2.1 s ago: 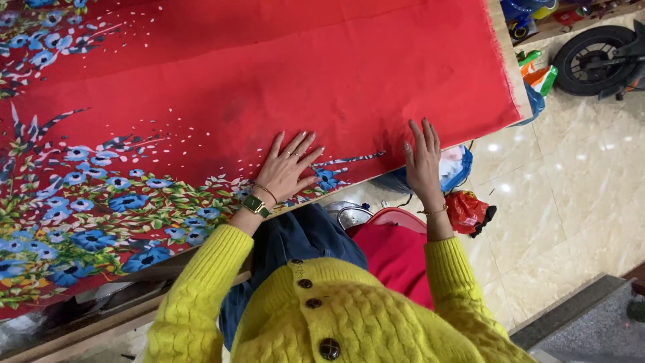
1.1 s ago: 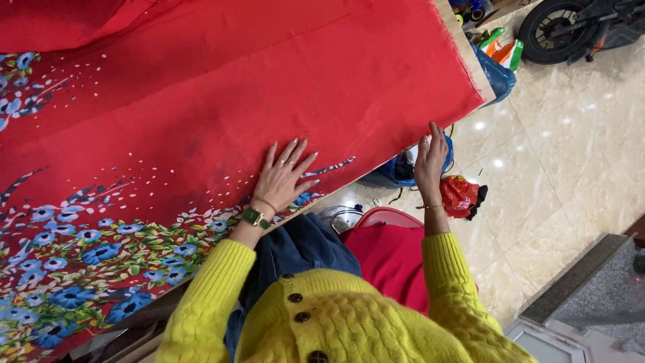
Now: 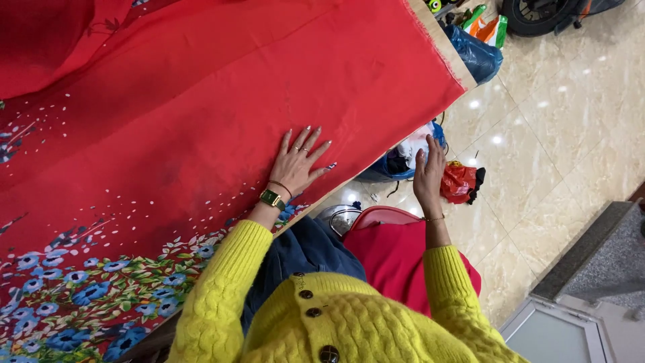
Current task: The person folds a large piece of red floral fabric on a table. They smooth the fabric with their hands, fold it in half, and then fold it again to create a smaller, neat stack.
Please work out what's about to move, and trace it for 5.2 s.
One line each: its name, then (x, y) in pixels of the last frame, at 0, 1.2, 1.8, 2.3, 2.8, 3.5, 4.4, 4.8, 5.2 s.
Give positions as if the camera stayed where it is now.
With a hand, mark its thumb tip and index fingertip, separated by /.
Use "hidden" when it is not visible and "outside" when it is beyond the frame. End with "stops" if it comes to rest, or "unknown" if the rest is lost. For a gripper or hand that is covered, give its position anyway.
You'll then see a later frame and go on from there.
red floral fabric: (131, 171) (113, 171) (117, 173) (94, 186) (101, 187) (82, 199) (82, 199) (75, 184) (68, 201)
left hand: (328, 168)/(331, 141) (301, 159)/(290, 130) (302, 161)/(289, 132) (210, 198)/(183, 174) (84, 261)/(42, 251) outside outside outside outside
right hand: (420, 151)/(428, 134) (318, 132)/(317, 106) (335, 124)/(339, 97) (337, 125)/(338, 97) (339, 125)/(341, 96) outside (30, 239)/outside outside outside

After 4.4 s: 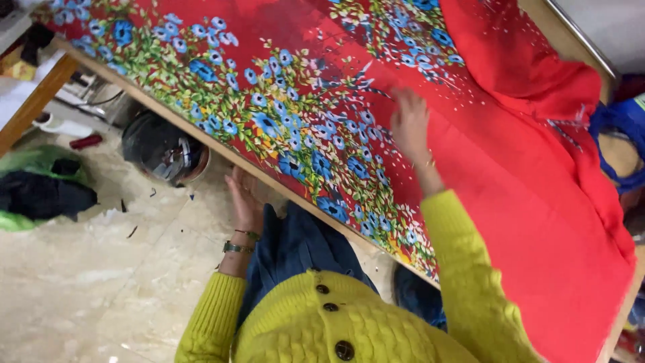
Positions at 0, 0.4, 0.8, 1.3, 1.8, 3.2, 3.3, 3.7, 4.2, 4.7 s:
wooden drawer: (212, 144) (222, 147) (232, 149) (244, 152) stops
left hand: (221, 170)/(234, 160) (257, 197)/(272, 191) (261, 199)/(280, 193) (259, 199)/(278, 194) (254, 200)/(273, 193) (323, 205)/(315, 186) (328, 199)/(319, 178) (321, 205)/(314, 184) (344, 233)/(344, 218) (365, 240)/(370, 220)
right hand: (396, 113)/(390, 90) (388, 65)/(379, 47) (360, 70)/(361, 45) (358, 68)/(360, 44) (319, 71)/(320, 44) (402, 58)/(398, 43) (403, 58)/(398, 43) (414, 56)/(405, 40) (433, 65)/(416, 54) (441, 78)/(427, 64)

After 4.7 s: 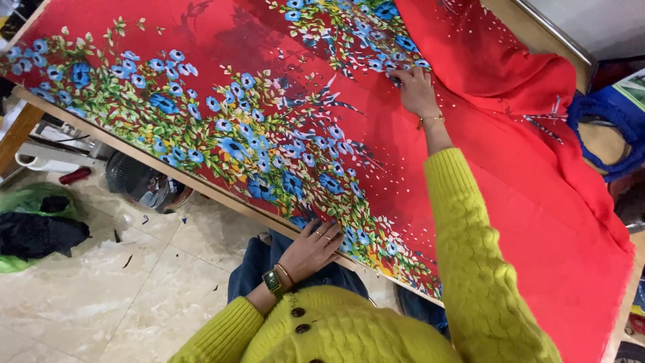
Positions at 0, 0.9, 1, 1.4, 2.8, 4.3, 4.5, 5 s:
red floral fabric: (378, 131) (369, 132) (369, 132) (366, 144) (361, 120) (347, 108) (347, 111) (331, 106)
left hand: (341, 256)/(344, 235) (241, 241)/(242, 230) (231, 239)/(231, 229) (228, 236)/(216, 217) (213, 192)/(196, 170) (179, 139)/(163, 123) (154, 149)/(137, 134) (128, 130)/(109, 113)
right hand: (405, 83)/(390, 71) (376, 161)/(370, 139) (353, 182)/(343, 165) (285, 221)/(272, 206) (307, 87)/(296, 70) (260, 6)/outside outside outside

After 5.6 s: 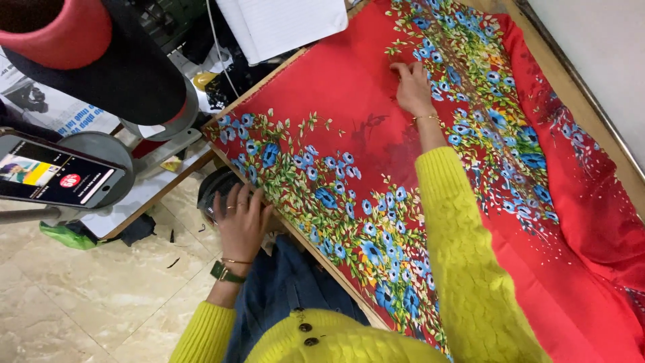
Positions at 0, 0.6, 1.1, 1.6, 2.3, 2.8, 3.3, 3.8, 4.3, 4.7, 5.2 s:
red floral fabric: (489, 257) (479, 248) (475, 244) (473, 246) (489, 259) (493, 257) (500, 267) (491, 264) (493, 264) (489, 262) (478, 255)
left hand: (272, 204)/(261, 192) (257, 175)/(241, 165) (245, 162)/(227, 150) (254, 166)/(240, 151) (269, 224)/(263, 209) (381, 283)/(385, 266) (373, 295)/(377, 278) (395, 318)/(406, 303) (414, 336)/(429, 320) (412, 353)/(426, 338) outside/(460, 356)
right hand: (406, 82)/(392, 65) (388, 59)/(375, 42) (376, 54)/(362, 35) (380, 53)/(368, 35) (427, 201)/(431, 179) (464, 211)/(469, 194) (482, 177)/(472, 158) (500, 194)/(486, 176) (516, 202)/(502, 190) (519, 211)/(504, 196) (532, 242)/(522, 226)

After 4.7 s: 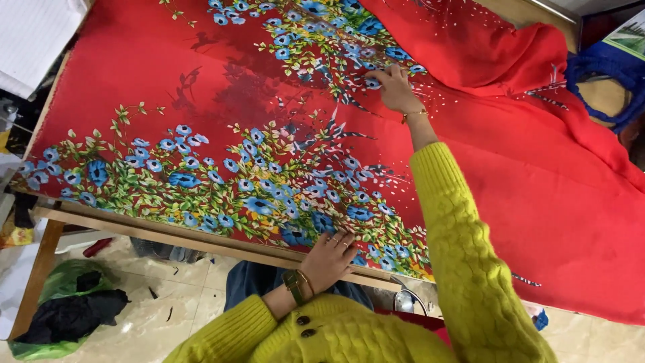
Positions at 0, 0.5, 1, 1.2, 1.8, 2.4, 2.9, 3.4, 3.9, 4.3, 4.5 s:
red floral fabric: (383, 146) (378, 145) (380, 144) (378, 144) (374, 144) stops
left hand: (353, 267)/(355, 247) (389, 262)/(394, 243) (398, 276)/(400, 265) (397, 277)/(403, 254) (388, 260)/(390, 239) (316, 238)/(318, 220) (296, 221)/(298, 192) (229, 198)/(217, 169) (227, 188)/(218, 158) (231, 181)/(222, 150) (231, 181)/(222, 150)
right hand: (384, 82)/(365, 76) (413, 104)/(399, 94) (425, 98)/(403, 87) (427, 95)/(409, 88) (429, 96)/(409, 84) (443, 172)/(442, 150) (450, 257)/(461, 242) (371, 229)/(380, 207) (283, 220)/(285, 194) (271, 211)/(274, 185) (270, 211)/(273, 185)

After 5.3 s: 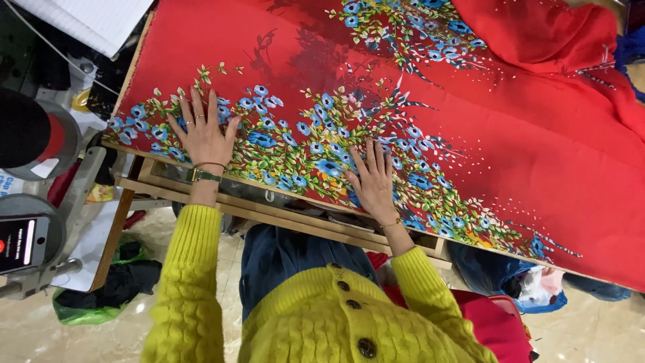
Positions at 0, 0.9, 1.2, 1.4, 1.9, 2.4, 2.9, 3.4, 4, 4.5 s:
clear plastic ruler: (403, 12) outside outside outside outside (394, 23) (396, 8) outside outside outside
left hand: (239, 116)/(211, 90) (382, 165)/(374, 132) (389, 160)/(380, 130) (390, 159)/(381, 130) (399, 168)/(391, 135) (402, 172)/(395, 141) (397, 176)/(389, 143) (394, 178)/(384, 147) (391, 179)/(381, 147) (383, 204)/(380, 176)
right hand: (344, 172)/(349, 146) (417, 21)/(420, 15) (412, 21)/(420, 7) (409, 17)/(419, 7) (450, 14)/(459, 20) (457, 54)/(463, 56) (461, 41)/(466, 42) (474, 28)/(478, 30) (511, 17)/(509, 14) (456, 18)/outside

